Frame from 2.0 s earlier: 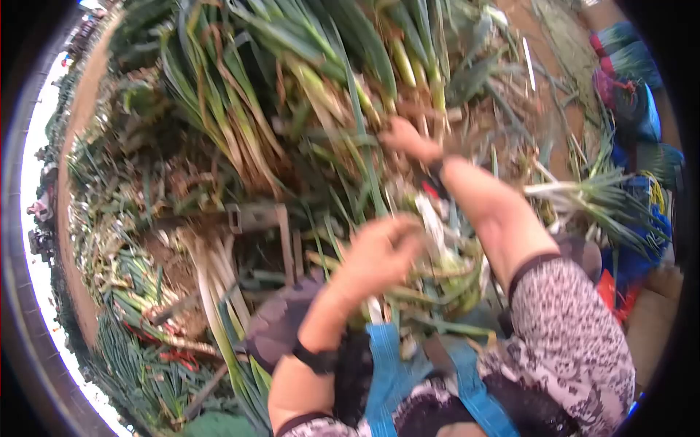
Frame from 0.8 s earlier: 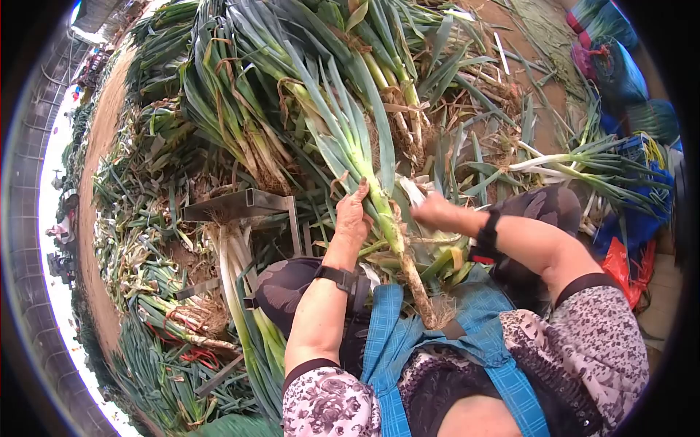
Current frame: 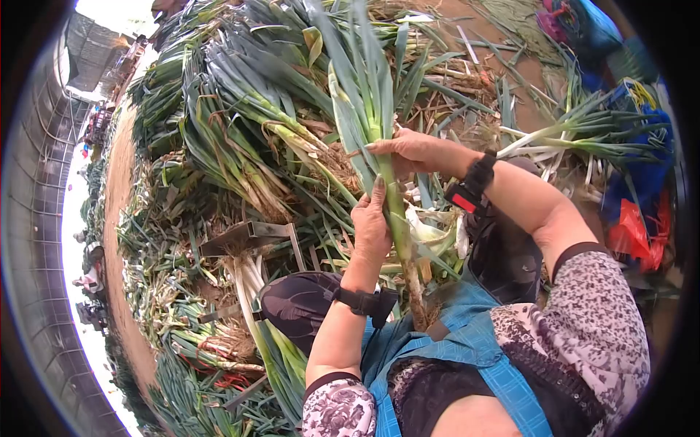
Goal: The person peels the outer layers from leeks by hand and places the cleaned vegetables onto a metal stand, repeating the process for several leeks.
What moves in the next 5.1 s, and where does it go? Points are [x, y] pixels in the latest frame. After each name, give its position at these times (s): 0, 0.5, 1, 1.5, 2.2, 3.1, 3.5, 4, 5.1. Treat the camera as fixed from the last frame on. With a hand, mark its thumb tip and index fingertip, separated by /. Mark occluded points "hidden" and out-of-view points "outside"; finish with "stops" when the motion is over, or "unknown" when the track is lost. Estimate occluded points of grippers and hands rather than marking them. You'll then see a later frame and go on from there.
long slender leek: [383, 162] [374, 144] [370, 157] [373, 153] [357, 158] [364, 136] [359, 153] [390, 117] [415, 128]
left hand: [376, 186]/[386, 186] [368, 181]/[373, 177] [386, 168]/[398, 166] [398, 181]/[398, 175] [386, 184]/[376, 187] [421, 252]/[419, 244] [387, 175]/[379, 173] [439, 284]/[435, 279] [418, 195]/[417, 195]
right hand: [373, 144]/[373, 154] [378, 120]/[378, 120] [379, 132]/[385, 129] [380, 125]/[386, 126] [369, 154]/[366, 118] [366, 120]/[377, 105] [368, 144]/[376, 133] [397, 78]/[398, 83] [411, 80]/[411, 98]

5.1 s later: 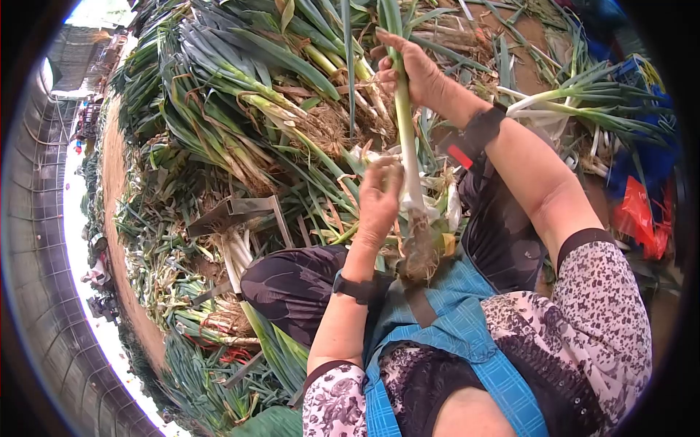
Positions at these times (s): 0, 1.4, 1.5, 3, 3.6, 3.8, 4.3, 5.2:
long slender leek: [400, 87] [446, 76] [455, 71] [475, 84] [528, 86] stops
thick leek with broad leaves: [360, 66] [360, 66] [360, 66] [360, 66] [360, 66] [360, 66] [328, 88] [337, 160]
left hand: [392, 166]/[394, 165] [370, 213]/[374, 215] [346, 254]/[350, 264] [417, 221]/[419, 217] [376, 219]/[369, 209] [370, 207]/[365, 201] [315, 172]/[316, 165] [195, 273]/[203, 259]
right hand: [379, 33]/[381, 54] [480, 29]/[473, 43] [489, 28]/[482, 35] [489, 39]/[488, 53] [452, 35]/[457, 39] [369, 93]/[377, 89] [346, 144]/[352, 138] [341, 179]/[345, 178]

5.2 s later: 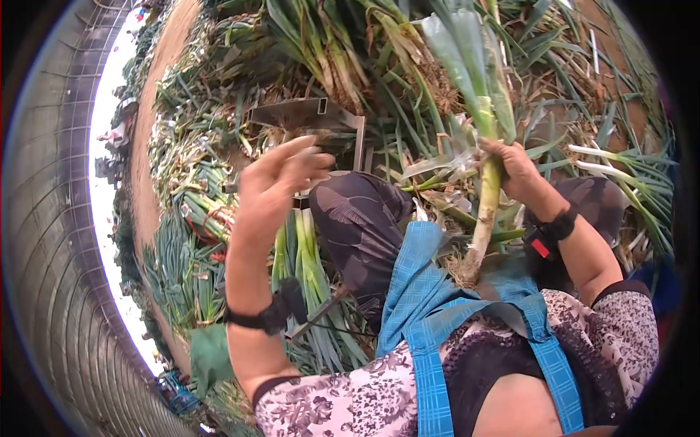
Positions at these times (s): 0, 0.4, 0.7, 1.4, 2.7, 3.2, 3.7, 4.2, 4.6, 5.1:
thick leek with broad leaves: [487, 122] [488, 137] [488, 129] [483, 127] [472, 138] [443, 129] [451, 119] [455, 117] [506, 116] [539, 74]
left hand: [306, 157]/[313, 144] [357, 339]/[357, 338] [402, 380]/[400, 379] [377, 399]/[376, 406] [457, 90]/[467, 91] [422, 103]/[437, 100] [436, 99]/[444, 99] [439, 101]/[446, 94] [490, 113]/[499, 120] [538, 139]/[538, 86]
right hand: [483, 141]/[480, 141] [487, 139]/[481, 140] [489, 140]/[481, 138] [480, 139]/[476, 143] [470, 128]/[467, 136] [472, 196]/[482, 209] [445, 80]/[447, 89] [482, 240]/[482, 224] [505, 68]/[490, 79] [541, 46]/[540, 43]

